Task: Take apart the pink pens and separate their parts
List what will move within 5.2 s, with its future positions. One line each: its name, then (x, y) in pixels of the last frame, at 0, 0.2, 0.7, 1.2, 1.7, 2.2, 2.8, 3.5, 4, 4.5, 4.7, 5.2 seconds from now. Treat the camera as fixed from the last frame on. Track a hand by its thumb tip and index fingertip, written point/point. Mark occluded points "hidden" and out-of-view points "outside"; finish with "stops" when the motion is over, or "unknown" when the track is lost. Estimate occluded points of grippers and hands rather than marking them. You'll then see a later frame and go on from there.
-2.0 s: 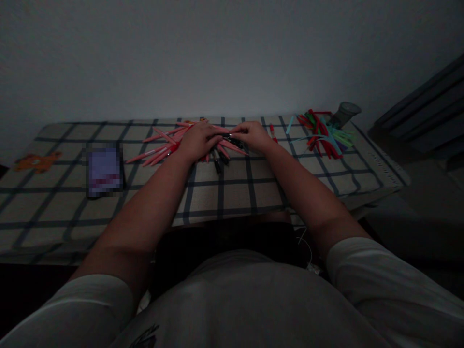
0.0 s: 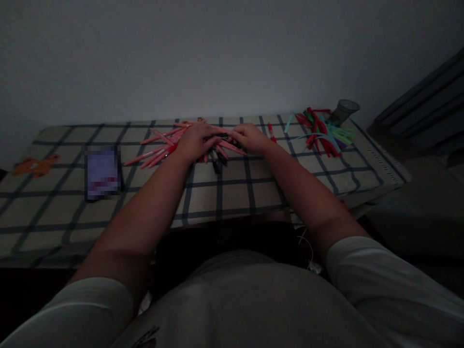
left hand: (219, 138)/(225, 132) (220, 140)/(227, 133) (219, 138)/(224, 132) (218, 138)/(223, 132) (219, 139)/(224, 131) (220, 140)/(225, 132) (220, 140)/(224, 133) (217, 136)/(221, 133) (215, 137)/(216, 134) (215, 137)/(212, 136) (215, 137)/(211, 136) (217, 135)/(218, 130)
right hand: (223, 133)/(230, 144) (223, 130)/(231, 146) (224, 133)/(228, 138) (225, 134)/(227, 136) (225, 134)/(228, 137) (226, 133)/(232, 142) (227, 135)/(230, 142) (228, 126)/(233, 134) (228, 131)/(234, 135) (226, 134)/(234, 138) (226, 134)/(233, 139) (233, 110)/(236, 125)

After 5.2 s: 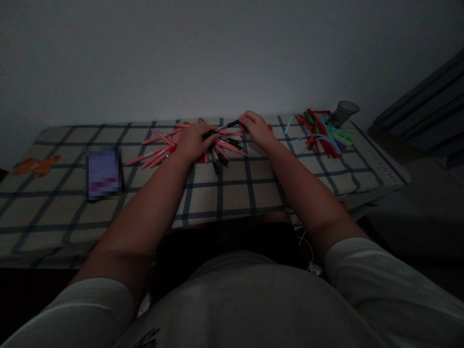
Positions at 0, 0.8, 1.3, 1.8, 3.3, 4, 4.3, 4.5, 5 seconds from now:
black and clear pen: (223, 128) (225, 123) (235, 123) (233, 125) (237, 122) (267, 138) (269, 134) stops
left hand: (218, 136)/(219, 130) (221, 140)/(224, 134) (234, 163)/(242, 146) (236, 164)/(241, 156) (232, 162)/(240, 138) (227, 152)/(232, 131) (227, 149)/(230, 130) (226, 149)/(228, 129) (219, 142)/(219, 123)
right hand: (234, 111)/(237, 126) (224, 117)/(229, 126) (228, 116)/(231, 130) (225, 122)/(229, 135) (228, 119)/(234, 127) (263, 138)/(265, 134) (266, 135)/(267, 132) (267, 134)/(268, 127) (267, 134)/(270, 131)

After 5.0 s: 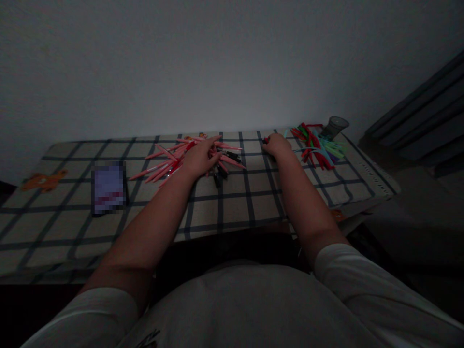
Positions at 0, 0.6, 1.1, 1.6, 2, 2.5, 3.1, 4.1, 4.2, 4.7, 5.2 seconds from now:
black and clear pen: (229, 154) (225, 153) (219, 138) (213, 138) (223, 147) (222, 148) (221, 149) stops
left hand: (219, 155)/(219, 137) (215, 152)/(214, 139) (217, 146)/(218, 150) (217, 141)/(219, 144) (221, 151)/(225, 146) (220, 152)/(223, 146) (219, 151)/(220, 151) (223, 154)/(225, 152) (223, 154)/(225, 155) (220, 154)/(219, 151) (225, 155)/(224, 153)
right hand: (265, 147)/(268, 143) (234, 156)/(231, 157) (233, 149)/(233, 149) (220, 153)/(223, 155) (229, 127)/(236, 147) (227, 138)/(238, 151) (227, 139)/(239, 153) (231, 137)/(243, 150) (230, 137)/(242, 151) (228, 138)/(239, 152) (228, 135)/(240, 150)

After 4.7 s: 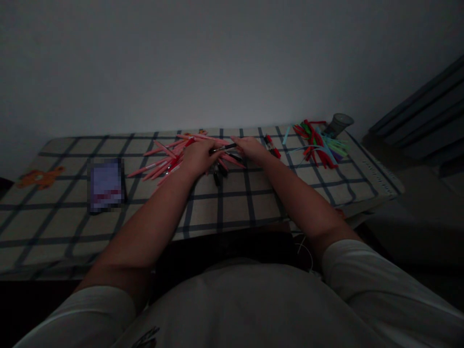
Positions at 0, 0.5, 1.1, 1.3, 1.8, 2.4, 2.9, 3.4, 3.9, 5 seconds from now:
black and clear pen: (223, 149) (224, 149) (222, 146) (222, 148) (221, 146) (221, 147) (219, 149) (220, 149) (220, 149) (215, 143)
black pen grip section: (231, 146) (232, 145) (231, 142) (229, 145) (229, 143) (230, 144) (230, 147) (232, 146) (231, 148) (245, 127)
right hand: (228, 135)/(239, 149) (228, 131)/(241, 147) (229, 128)/(237, 146) (226, 131)/(236, 149) (224, 132)/(234, 145) (229, 139)/(236, 144) (228, 148)/(234, 145) (228, 149)/(232, 146) (228, 147)/(233, 151) (242, 120)/(249, 126)

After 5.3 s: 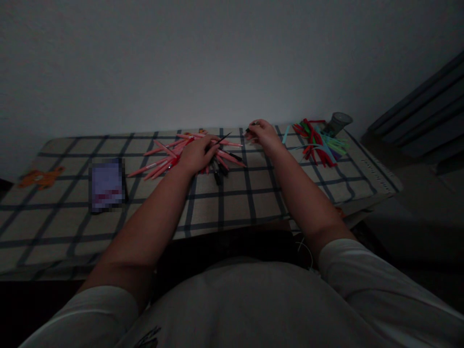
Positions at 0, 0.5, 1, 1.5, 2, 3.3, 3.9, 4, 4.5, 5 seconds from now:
black pen grip section: (249, 130) (251, 134) (250, 138) hidden hidden (246, 145) stops
thin black ink refill: (225, 136) (225, 138) (225, 139) (226, 139) (229, 139) (256, 139) (255, 139) (254, 139) (251, 142) (250, 143)
right hand: (245, 125)/(249, 127) (250, 141)/(248, 139) (251, 144)/(248, 132) (239, 138)/(235, 136) (228, 128)/(234, 135) (258, 145)/(255, 142) (256, 145)/(253, 139) (254, 145)/(252, 139) (251, 151)/(248, 141) (251, 150)/(248, 141)

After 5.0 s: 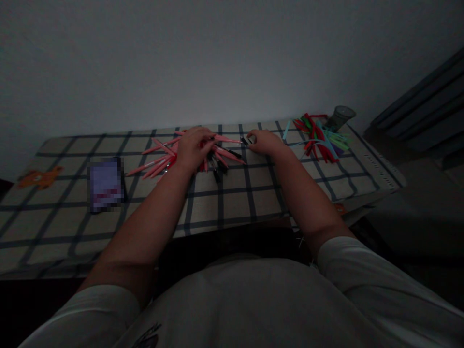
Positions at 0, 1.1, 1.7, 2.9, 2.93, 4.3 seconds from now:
thin black ink refill: (250, 139) (251, 138) (253, 126) (230, 135) (229, 135) (224, 139)
left hand: (214, 141)/(215, 138) (213, 142)/(215, 136) (219, 141)/(220, 133) (221, 145)/(225, 139) stops
right hand: (251, 147)/(248, 137) (253, 146)/(250, 137) (245, 120)/(246, 127) (230, 124)/(231, 131) (229, 126)/(230, 131) (226, 136)/(232, 138)

